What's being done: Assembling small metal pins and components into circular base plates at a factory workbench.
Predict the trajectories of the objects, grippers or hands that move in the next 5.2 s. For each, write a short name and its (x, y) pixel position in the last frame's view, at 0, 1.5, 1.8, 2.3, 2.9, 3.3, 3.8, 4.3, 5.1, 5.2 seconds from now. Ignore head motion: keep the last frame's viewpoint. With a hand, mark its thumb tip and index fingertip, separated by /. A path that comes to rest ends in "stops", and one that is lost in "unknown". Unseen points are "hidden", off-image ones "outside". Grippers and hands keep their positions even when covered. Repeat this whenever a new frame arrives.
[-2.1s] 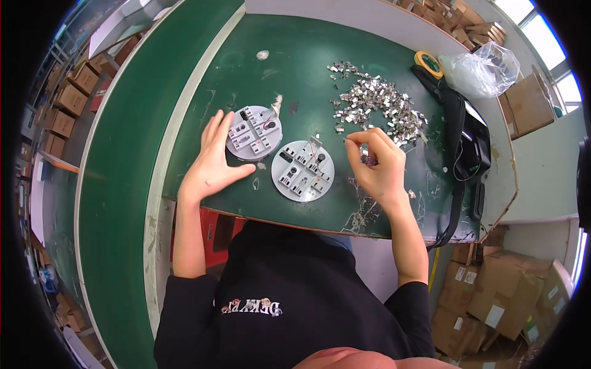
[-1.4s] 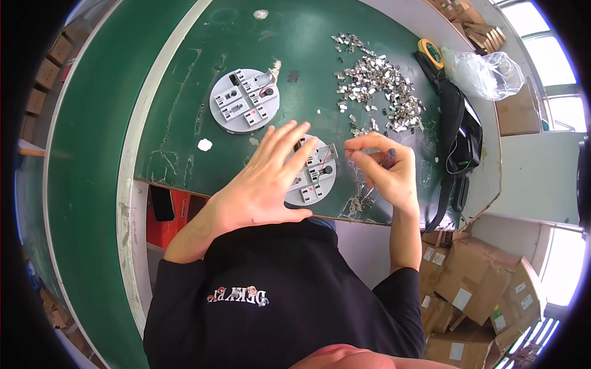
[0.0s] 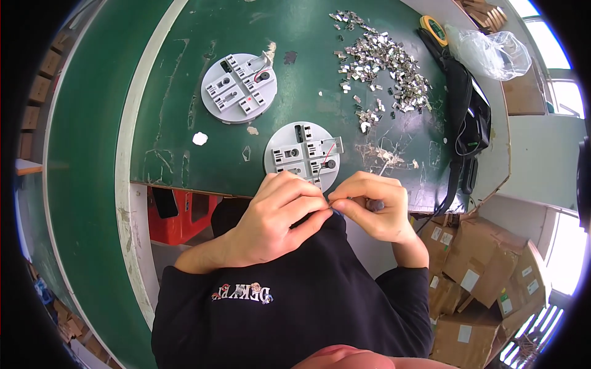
round gray plastic base plate: (302, 157) (307, 165) (307, 170) (323, 172) (319, 172) (320, 184) stops
small purple-handled screwdriver: (375, 205) (381, 181) (375, 177) (385, 170) (385, 187) (369, 177) (373, 163) (372, 166) (351, 207) (348, 208)
small metal contact clip: (330, 206) hidden hidden (352, 160) (355, 169) (338, 164) (328, 173) (327, 175) (319, 183) (319, 183)
left hand: (321, 214)/(323, 205) (308, 204)/(298, 145) (304, 210)/(298, 151) (310, 217)/(306, 159) (319, 204)/(302, 134) (315, 221)/(309, 156) (311, 186)/(318, 179) (313, 185)/(318, 179) (303, 188)/(311, 182) (303, 188)/(311, 181)
right hand: (336, 204)/(333, 201) (353, 179)/(348, 174) (348, 176)/(343, 172) (356, 165)/(353, 161) (363, 177)/(358, 172) (347, 169)/(343, 167) (338, 173)/(335, 173) (339, 176)/(336, 177) (337, 190)/(328, 180) (337, 195)/(327, 179)

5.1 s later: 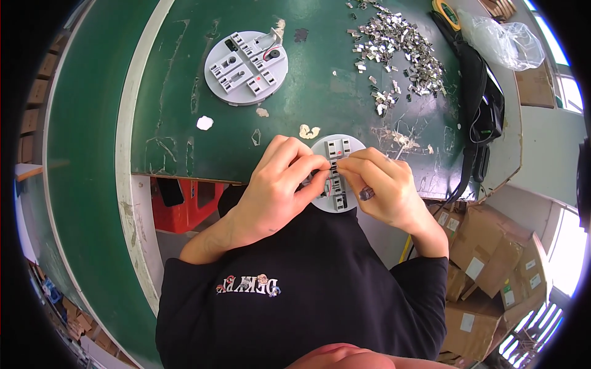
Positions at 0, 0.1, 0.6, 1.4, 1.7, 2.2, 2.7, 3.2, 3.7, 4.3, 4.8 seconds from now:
round gray plastic base plate: (336, 173) (336, 173) (336, 173) (336, 173) (336, 173) (331, 153) stops
small purple-handled screwdriver: (367, 194) (363, 195) (362, 194) (407, 154) (407, 128) (405, 102) (391, 95) (409, 119) (397, 176) (384, 194) (378, 192)
left hand: (316, 174)/(325, 168) (316, 174)/(326, 167) (317, 186)/(326, 154) (337, 205)/(336, 129) (336, 204)/(337, 129) (323, 192)/(329, 118) (318, 185)/(325, 125) (309, 163)/(321, 132) (321, 157)/(330, 149) (329, 156)/(331, 150) (330, 154)/(330, 147)
right hand: (352, 175)/(343, 166) (352, 181)/(343, 165) (347, 183)/(339, 167) (429, 119)/(392, 171) (403, 122)/(375, 172) (386, 97)/(386, 89) (376, 94)/(376, 90) (376, 118)/(371, 109) (354, 163)/(351, 156) (357, 160)/(358, 156) (352, 159)/(352, 156)

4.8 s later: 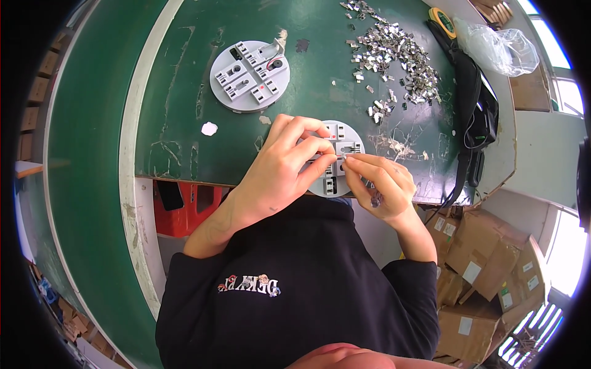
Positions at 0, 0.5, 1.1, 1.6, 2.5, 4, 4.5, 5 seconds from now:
round gray plastic base plate: (331, 159) (331, 159) (331, 159) (331, 159) (331, 159) (98, 111) (91, 142) (91, 142)
round gray plastic base plate: (250, 76) (250, 76) (250, 76) (250, 76) (250, 76) (250, 76) (252, 75) (298, 146)
small purple-handled screwdriver: (375, 196) (369, 177) (342, 164) (346, 173) hidden (382, 97) (380, 93) (391, 112)
small metal contact clip: (342, 158) (335, 158) (324, 153) hidden hidden hidden hidden hidden
left hand: (329, 160)/(329, 154) (317, 161)/(321, 155) (313, 157)/(316, 151) (312, 157)/(316, 150) (329, 194)/(330, 122) (128, 108)/(84, 114) (278, 97)/(236, 49) (294, 185)/(310, 109)
right hand: (350, 165)/(350, 162) (349, 162)/(345, 157) (346, 164)/(335, 156) (343, 160)/(339, 161) (394, 134)/(382, 180) (374, 98)/(374, 91) (368, 94)/(367, 84) (365, 112)/(360, 106)

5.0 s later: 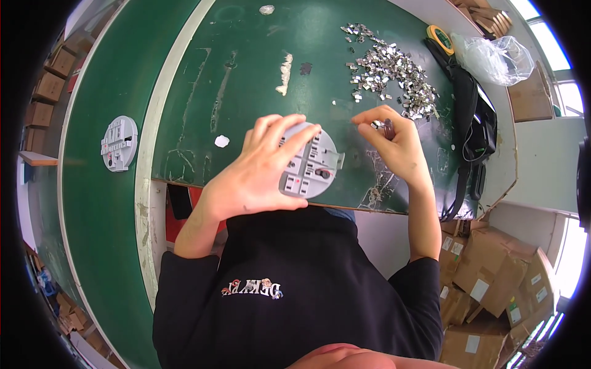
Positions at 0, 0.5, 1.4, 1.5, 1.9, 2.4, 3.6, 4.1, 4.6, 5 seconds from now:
round gray plastic base plate: (302, 161) (302, 169) (315, 144) (322, 146) (327, 166) stops
small purple-handled screwdriver: (388, 128) (387, 166) (350, 205) (343, 218) (382, 172) (384, 154) (373, 144) stops
left hand: (298, 197)/(313, 127) (314, 186)/(319, 171) (292, 154)/(300, 138) (295, 154)/(305, 139) (298, 165)/(310, 153) (315, 170)/(323, 158) (325, 171)/(330, 162) (325, 173)/(329, 166) stops
right hand: (364, 130)/(359, 124) (349, 174)/(349, 170) (336, 200)/(336, 197) (328, 213)/(327, 208) (355, 166)/(355, 162) (346, 155)/(345, 155) (338, 153)/(338, 156) unknown

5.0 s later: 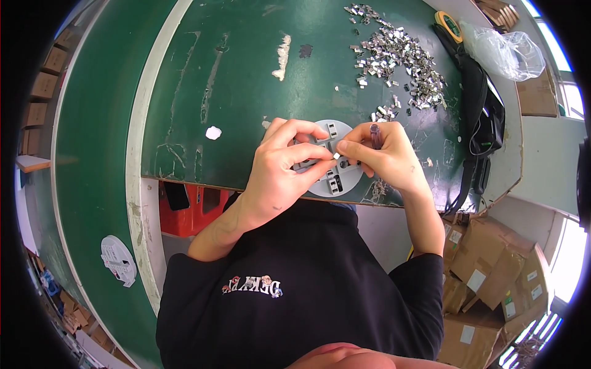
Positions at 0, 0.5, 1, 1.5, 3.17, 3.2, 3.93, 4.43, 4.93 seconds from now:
small purple-handled screwdriver: (375, 135) (375, 137) (372, 153) (356, 179) (360, 168) (359, 168) (364, 157) (364, 159) (354, 171)
small metal contact clip: (336, 156) (336, 158) (331, 155) (325, 152) stops
left hand: (328, 166)/(331, 160) (328, 165)/(331, 161) (320, 163)/(326, 153) (312, 161)/(318, 152) (314, 155)/(317, 150) stops
right hand: (341, 148)/(342, 154) (341, 151)/(343, 156) (341, 155)/(341, 154) (340, 159)/(333, 150) (345, 153)/(336, 149) (345, 153)/(336, 149) (344, 152)/(336, 150) (347, 154)/(337, 150) (348, 161)/(335, 148)

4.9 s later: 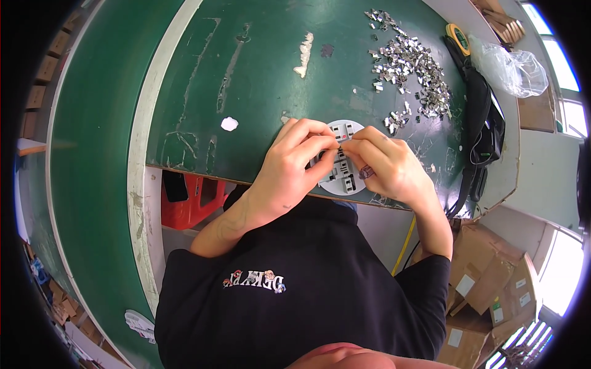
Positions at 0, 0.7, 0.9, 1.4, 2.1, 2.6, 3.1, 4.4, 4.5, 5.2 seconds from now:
small purple-handled screwdriver: (367, 172) (364, 170) (363, 171) (373, 164) (392, 134) (399, 131) (402, 128) (391, 178) (391, 179) (389, 174)
left hand: (330, 154)/(335, 147) (328, 156)/(334, 149) (327, 156)/(333, 149) (330, 168)/(335, 141) (342, 192)/(340, 124) (340, 191)/(340, 125) (322, 162)/(325, 155) (339, 156)/(346, 152) stops
right hand: (360, 161)/(350, 148) (355, 162)/(348, 152) (356, 164)/(346, 150) (354, 154)/(353, 151) (414, 99)/(382, 147) (435, 119)/(405, 157) (390, 124)/(387, 114) (357, 162)/(359, 154) stops

